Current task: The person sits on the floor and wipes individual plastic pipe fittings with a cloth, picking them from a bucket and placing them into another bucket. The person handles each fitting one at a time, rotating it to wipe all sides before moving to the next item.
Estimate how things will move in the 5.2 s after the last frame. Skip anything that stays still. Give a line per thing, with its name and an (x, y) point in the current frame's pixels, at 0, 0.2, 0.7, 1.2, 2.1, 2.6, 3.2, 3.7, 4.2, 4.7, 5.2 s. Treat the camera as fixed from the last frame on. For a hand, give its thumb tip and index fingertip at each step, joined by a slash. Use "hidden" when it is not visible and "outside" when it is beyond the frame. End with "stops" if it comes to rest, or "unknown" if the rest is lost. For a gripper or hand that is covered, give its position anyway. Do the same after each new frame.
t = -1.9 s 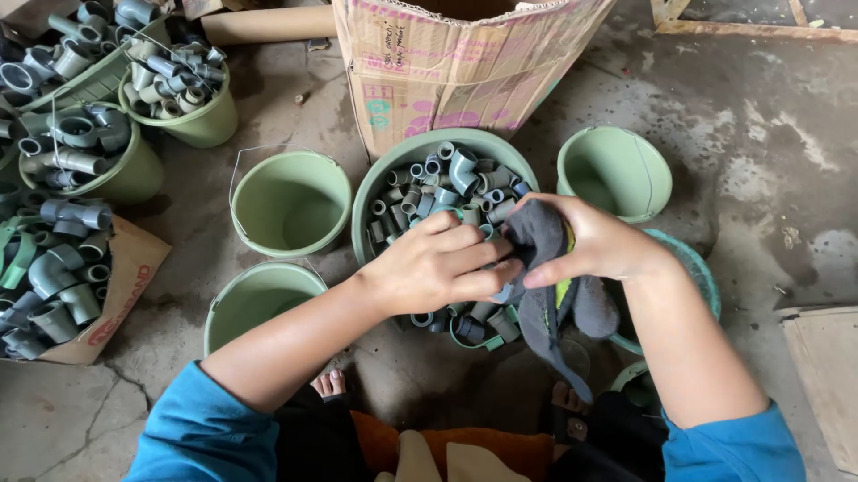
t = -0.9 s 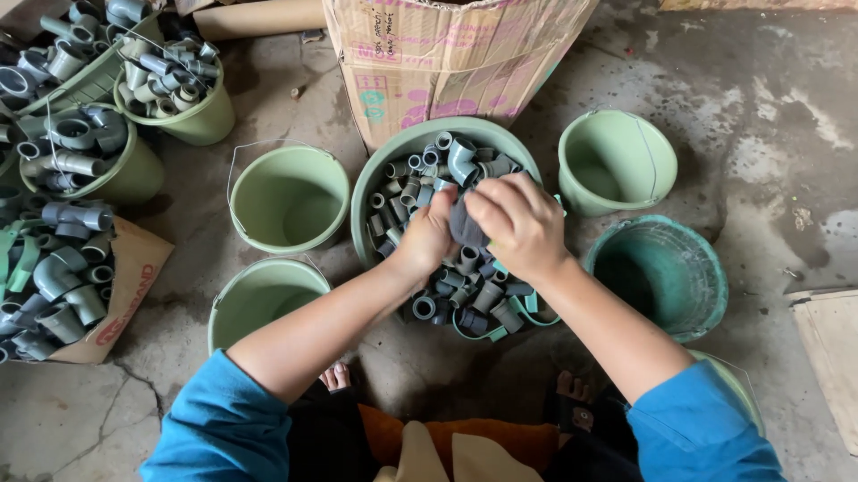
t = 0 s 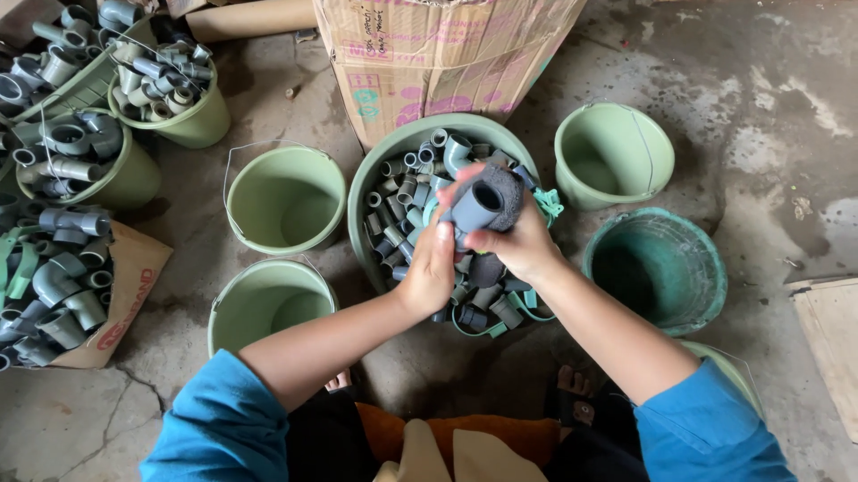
grey straight PVC pipe fitting: (473, 210) (476, 216) (466, 169) (476, 206) (499, 203) (490, 187) (458, 160) (480, 244) (481, 235) (460, 171) (493, 204)
dark grey cloth with lime-green patch: (499, 214) (512, 224) (517, 215) (504, 234) (521, 229) (510, 225) (507, 211) (507, 256) (542, 290) (547, 183) (528, 193)
left hand: (442, 220)/(472, 201) (441, 201)/(488, 234) (474, 197)/(461, 169) (482, 224)/(487, 181) (485, 235)/(489, 224) (485, 218)/(479, 174) (439, 167)/(434, 161) (502, 265)/(488, 219) (469, 260)/(466, 211) (430, 167)/(473, 184) (477, 201)/(490, 213)
right hand: (468, 240)/(461, 173) (498, 216)/(480, 191) (564, 132)/(491, 146) (500, 168)/(493, 167) (489, 185)/(494, 175) (478, 188)/(486, 174) (560, 143)/(543, 118) (479, 186)/(487, 201) (492, 200)/(481, 249) (597, 122)/(564, 103) (496, 159)/(497, 160)

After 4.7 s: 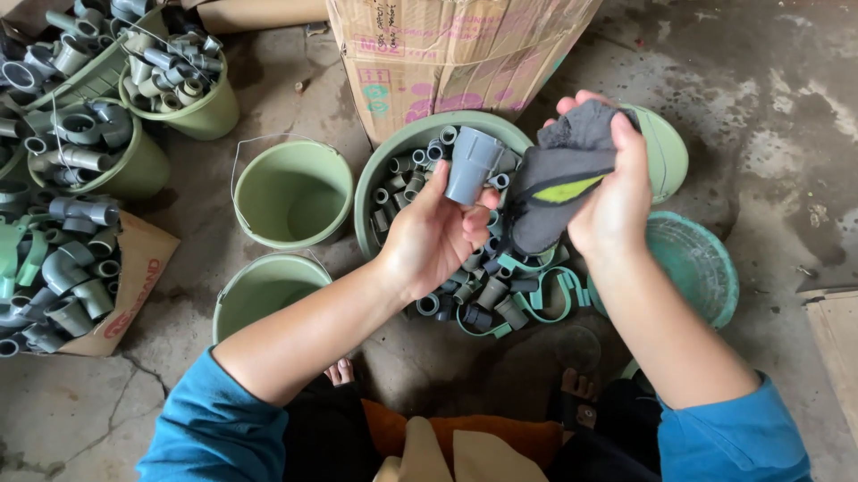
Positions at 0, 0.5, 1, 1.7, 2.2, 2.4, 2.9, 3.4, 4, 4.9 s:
grey straight PVC pipe fitting: (472, 166) (506, 201) (501, 200) (476, 185) (473, 224) (455, 253) (461, 257) (468, 259) (467, 251) (475, 265)
dark grey cloth with lime-green patch: (560, 181) (543, 191) (555, 201) (505, 204) (559, 219) (518, 271) (501, 262) (506, 288) (500, 283) (509, 268)
left hand: (441, 162)/(485, 180) (488, 198)/(502, 211) (470, 193)/(526, 211) (466, 183)/(490, 201) (454, 208)/(485, 253) (440, 237)/(464, 279) (456, 245)/(471, 277) (463, 247)/(471, 276) (457, 240)/(470, 270) (466, 251)/(479, 289)
right hand: (616, 118)/(581, 97) (511, 155)/(511, 156) (585, 129)/(527, 118) (505, 238)/(490, 205) (601, 168)/(580, 149) (536, 271)/(524, 240) (500, 298)/(491, 257) (527, 295)/(504, 274) (508, 291)/(496, 263) (507, 296)/(498, 262)

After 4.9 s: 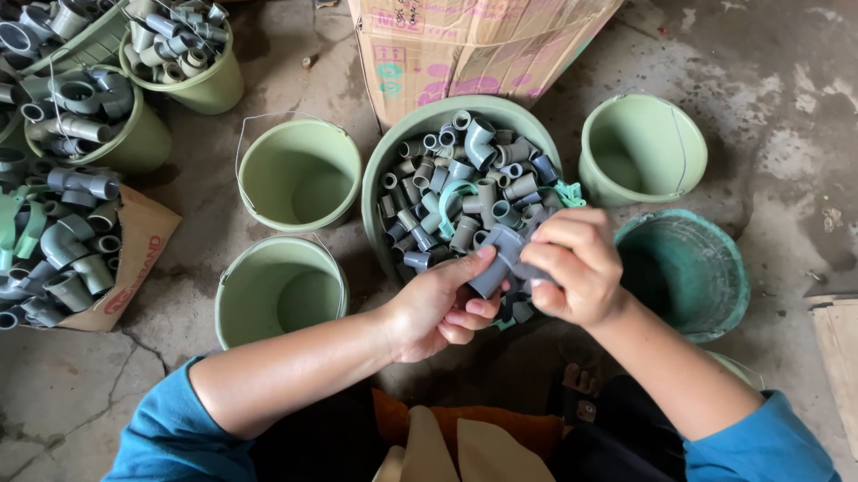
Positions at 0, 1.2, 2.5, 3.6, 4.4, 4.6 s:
grey straight PVC pipe fitting: (497, 258) (495, 251) (489, 253) (302, 289) outside outside
dark grey cloth with lime-green patch: (534, 264) (544, 257) (529, 273) (334, 300) outside outside
left hand: (489, 244)/(500, 284) (483, 246)/(508, 269) (489, 261)/(506, 246) (294, 296)/(323, 275) outside outside
right hand: (532, 293)/(521, 256) (544, 256)/(530, 237) (524, 252)/(514, 228) (319, 239)/(317, 237) outside outside

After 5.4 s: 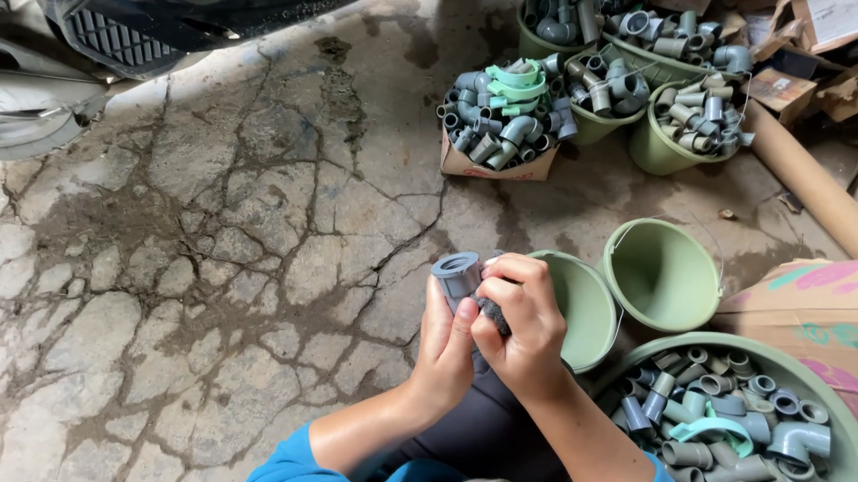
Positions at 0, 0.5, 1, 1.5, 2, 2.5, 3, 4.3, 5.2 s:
grey straight PVC pipe fitting: (459, 280) (476, 289) (481, 291) (484, 297) (498, 303) (507, 298) (503, 299) (513, 314) (507, 307)
dark grey cloth with lime-green patch: (493, 311) (505, 319) (517, 306) (515, 307) (552, 318) (546, 330) (552, 321) (561, 318) (544, 328)
left hand: (466, 301)/(474, 274) (477, 299)/(489, 301) (489, 307)/(481, 267) (495, 317)/(483, 269) (501, 317)/(494, 264) (512, 317)/(505, 263) (505, 309)/(503, 265) (515, 322)/(513, 272) (512, 320)/(513, 277)
right hand: (487, 299)/(482, 294) (501, 307)/(496, 302) (508, 300)/(501, 278) (514, 304)/(502, 284) (554, 309)/(546, 302) (547, 320)/(534, 309) (556, 318)/(541, 311) (558, 302)/(547, 304) (536, 312)/(531, 307)

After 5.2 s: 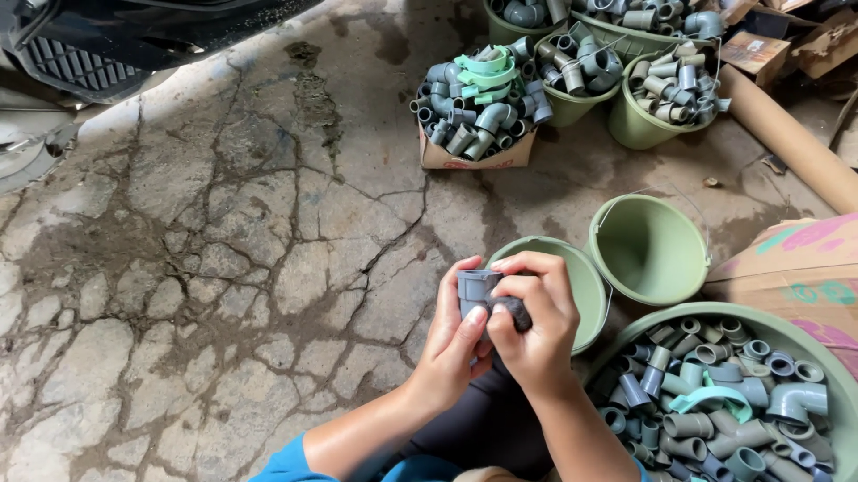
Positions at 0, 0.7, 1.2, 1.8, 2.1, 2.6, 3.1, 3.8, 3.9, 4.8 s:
grey straight PVC pipe fitting: (477, 296) (468, 295) (473, 298) (474, 295) (473, 297) (464, 296) (505, 310) (486, 312) (492, 313) (461, 349)
dark grey cloth with lime-green patch: (511, 313) (501, 317) (521, 303) (519, 292) (518, 291) (514, 312) (551, 298) (551, 300) (544, 304) (506, 317)
left hand: (481, 309)/(482, 264) (470, 306)/(472, 268) (469, 302)/(477, 264) (482, 316)/(461, 261) (483, 316)/(466, 266) (458, 300)/(467, 258) (500, 319)/(513, 269) (491, 329)/(497, 273) (489, 328)/(504, 281) (468, 320)/(434, 368)
right hand: (501, 299)/(497, 294) (496, 306)/(485, 307) (524, 300)/(511, 268) (500, 280)/(521, 287) (501, 287)/(522, 291) (514, 302)/(526, 298) (553, 266)/(570, 272) (573, 298)/(593, 258) (541, 315)/(560, 273) (496, 361)/(503, 338)

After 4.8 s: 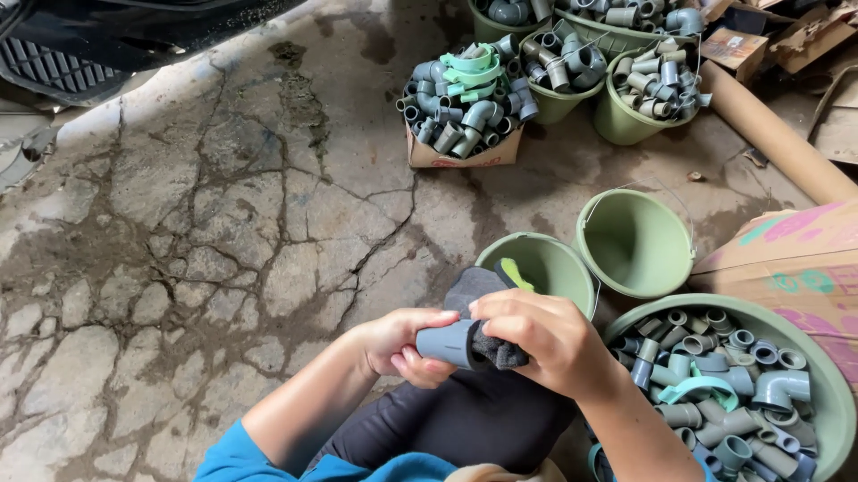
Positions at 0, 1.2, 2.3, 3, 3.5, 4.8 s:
grey straight PVC pipe fitting: (449, 344) (464, 276) (460, 322) (483, 311) (475, 286) (604, 294)
dark grey cloth with lime-green patch: (492, 311) (501, 310) (542, 267) (521, 346) (538, 300) (646, 341)
left hand: (456, 315)/(422, 364) (466, 291)/(431, 255) (468, 297)/(464, 336) (484, 322)/(482, 323) (485, 312)/(467, 266) (596, 306)/(600, 266)
right hand: (483, 355)/(489, 332) (501, 282)/(515, 254) (499, 317)/(489, 322) (494, 319)/(492, 296) (512, 296)/(524, 262) (709, 302)/(657, 268)

